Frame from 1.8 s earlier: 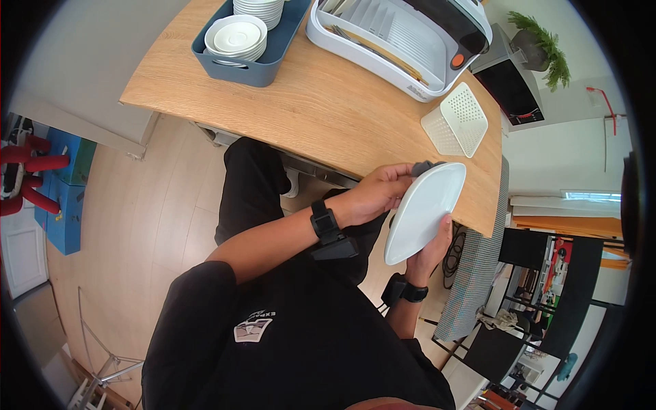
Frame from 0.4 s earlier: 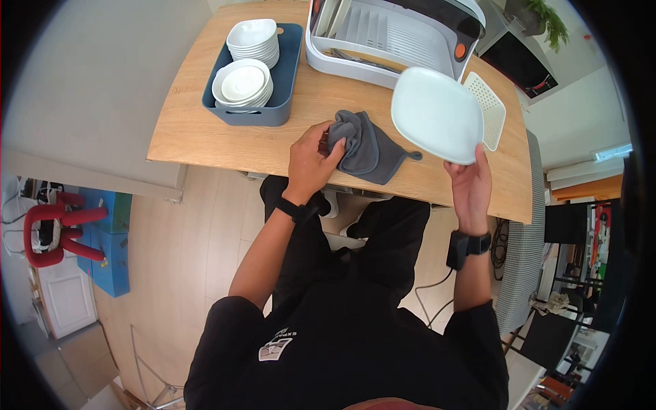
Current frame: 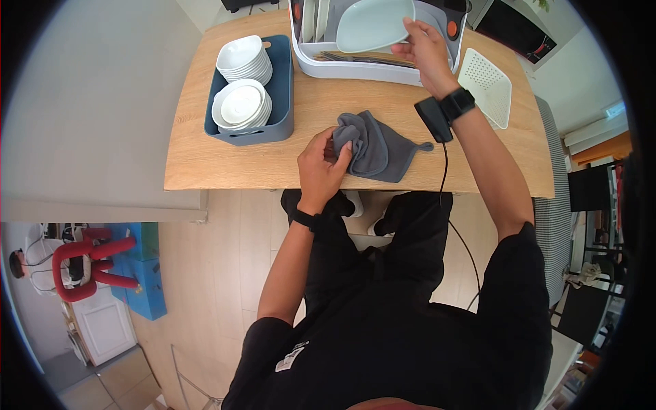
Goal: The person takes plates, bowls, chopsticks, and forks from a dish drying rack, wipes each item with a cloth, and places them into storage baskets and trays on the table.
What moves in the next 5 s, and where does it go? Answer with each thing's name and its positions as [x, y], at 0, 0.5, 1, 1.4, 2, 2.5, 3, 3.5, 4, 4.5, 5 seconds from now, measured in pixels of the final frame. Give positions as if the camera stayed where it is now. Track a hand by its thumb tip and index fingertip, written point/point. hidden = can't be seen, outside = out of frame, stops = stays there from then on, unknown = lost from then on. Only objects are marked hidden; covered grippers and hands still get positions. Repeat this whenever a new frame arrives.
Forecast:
pale blue plate: [373, 24] [344, 20] [336, 20] [342, 29] [341, 28] [330, 12] [323, 11] [327, 15] stops
right hand: [406, 20]/[405, 24] outside outside outside outside outside/[331, 2] outside/[329, 0] [392, 76]/[415, 93] [414, 230]/[426, 217] [401, 205]/[433, 184] [399, 192]/[420, 180]

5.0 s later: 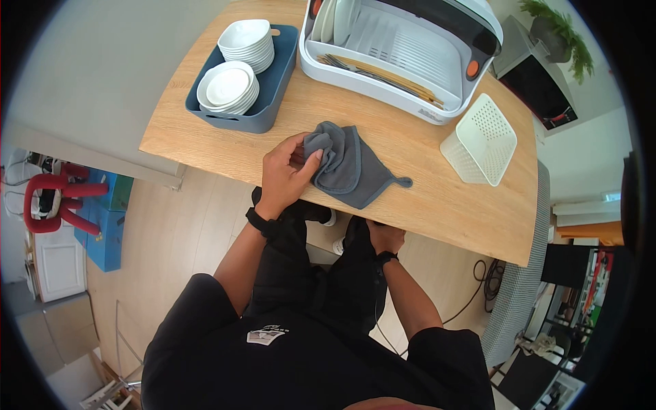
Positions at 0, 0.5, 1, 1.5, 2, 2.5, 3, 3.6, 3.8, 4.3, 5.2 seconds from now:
right hand: [367, 217]/[394, 211] [368, 217]/[398, 210] [382, 221]/[413, 218] [387, 227]/[423, 224] [388, 226]/[419, 228] [394, 223]/[409, 225] [396, 223]/[408, 227] [396, 223]/[409, 228] [396, 222]/[409, 228] [395, 221]/[411, 228] [387, 252]/[406, 235]

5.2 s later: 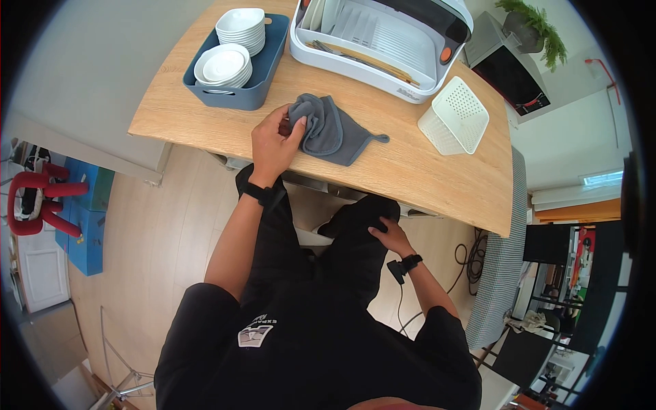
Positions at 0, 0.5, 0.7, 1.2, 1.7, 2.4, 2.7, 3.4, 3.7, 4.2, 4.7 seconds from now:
gray cloth: [329, 129] [312, 114] [319, 136] [325, 135] [322, 131] [320, 132] [321, 131] [306, 138] [305, 147] [287, 111] [285, 101]
small white square bowl: [240, 19] [240, 19] [240, 19] [240, 19] [241, 21] [260, 18] [320, 73] [297, 110] [297, 115] [302, 132] [308, 127]
left hand: [303, 119]/[295, 107] [303, 122]/[293, 109] [302, 122]/[290, 109] [300, 122]/[291, 110] [300, 122]/[291, 110] [300, 123]/[290, 108] [299, 119]/[291, 108] [292, 118]/[294, 99] [290, 118]/[291, 100] [282, 109]/[283, 99] [272, 104]/[277, 94]
right hand: [372, 227]/[389, 212] [305, 146]/[311, 157] [249, 77]/[263, 79] [238, 50]/[261, 61] [256, 24]/[259, 39] [284, 16]/[285, 23] [345, 61]/[345, 68] [298, 138]/[304, 98] [292, 139]/[303, 93] [288, 167]/[303, 103] [304, 159]/[329, 106]

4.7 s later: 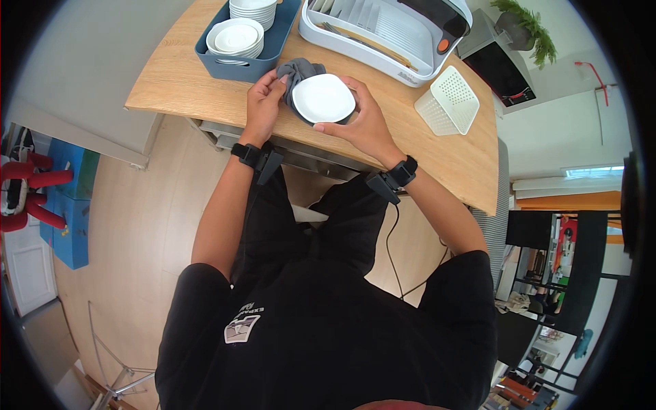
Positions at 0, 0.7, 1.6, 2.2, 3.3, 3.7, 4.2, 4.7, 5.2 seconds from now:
gray cloth: [297, 75] [296, 69] [310, 125] [310, 107] [322, 103] stops
small white square bowl: [324, 98] [313, 104] [313, 80] [322, 80] [406, 31] [407, 40] stops
right hand: [318, 128]/[342, 81] [310, 137]/[326, 77] [304, 112]/[330, 54] [317, 103]/[319, 83] [410, 39]/[412, 30] [412, 45]/[410, 39] [411, 49]/[405, 43] stops

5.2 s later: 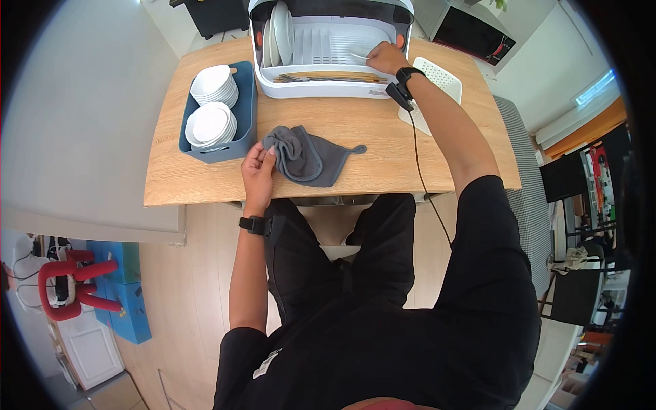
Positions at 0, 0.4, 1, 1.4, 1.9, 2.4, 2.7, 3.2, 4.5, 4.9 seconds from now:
gray cloth: [305, 157] [305, 156] [304, 156] [305, 156] [307, 155] [301, 156] [301, 156] [300, 158] [310, 168] [313, 168]
small white square bowl: [361, 53] [360, 44] [364, 38] [363, 38] [363, 37] [367, 39] stops
small white square bowl: [210, 80] [210, 80] [210, 80] [210, 80] [210, 80] [210, 80] [210, 80] [213, 80] [289, 136] [297, 135]
right hand: [370, 61]/[369, 58] [367, 54]/[368, 51] [372, 50]/[367, 46] [369, 47]/[367, 45] [362, 49]/[372, 46] [317, 34]/[329, 35] [232, 78]/[230, 71] [220, 72]/[221, 68] [305, 154]/[304, 138] [301, 342]/[307, 350]

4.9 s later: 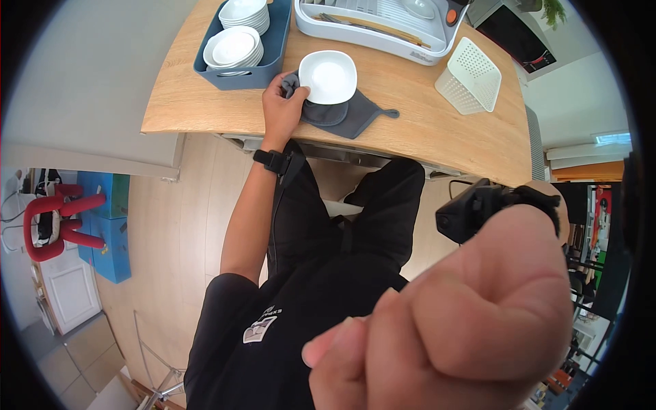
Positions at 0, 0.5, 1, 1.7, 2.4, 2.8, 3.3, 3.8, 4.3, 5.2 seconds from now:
gray cloth: [340, 114] [341, 113] [340, 114] [331, 111] [327, 118] [320, 116] [320, 113] [323, 131] [318, 127] [317, 118]
small white square bowl: [328, 77] [329, 78] [330, 77] [333, 71] [296, 85] [312, 76] [315, 77] [303, 94] [305, 62] [329, 87]
left hand: [306, 87]/[299, 75] [307, 88]/[300, 75] [308, 89]/[300, 75] [302, 79]/[298, 70] [286, 88]/[294, 72] [296, 92]/[302, 78] [277, 80]/[285, 68] [271, 83]/[284, 74] [277, 83]/[294, 73] [290, 80]/[296, 70]
right hand: [345, 311]/[359, 325] [384, 363]/[399, 355] [369, 200]/[396, 191] [347, 99]/[351, 44] [306, 108]/[293, 62] [309, 99]/[317, 44] [323, 103]/[343, 60] [318, 126]/[314, 67] [312, 94]/[325, 42] [330, 115]/[325, 88]

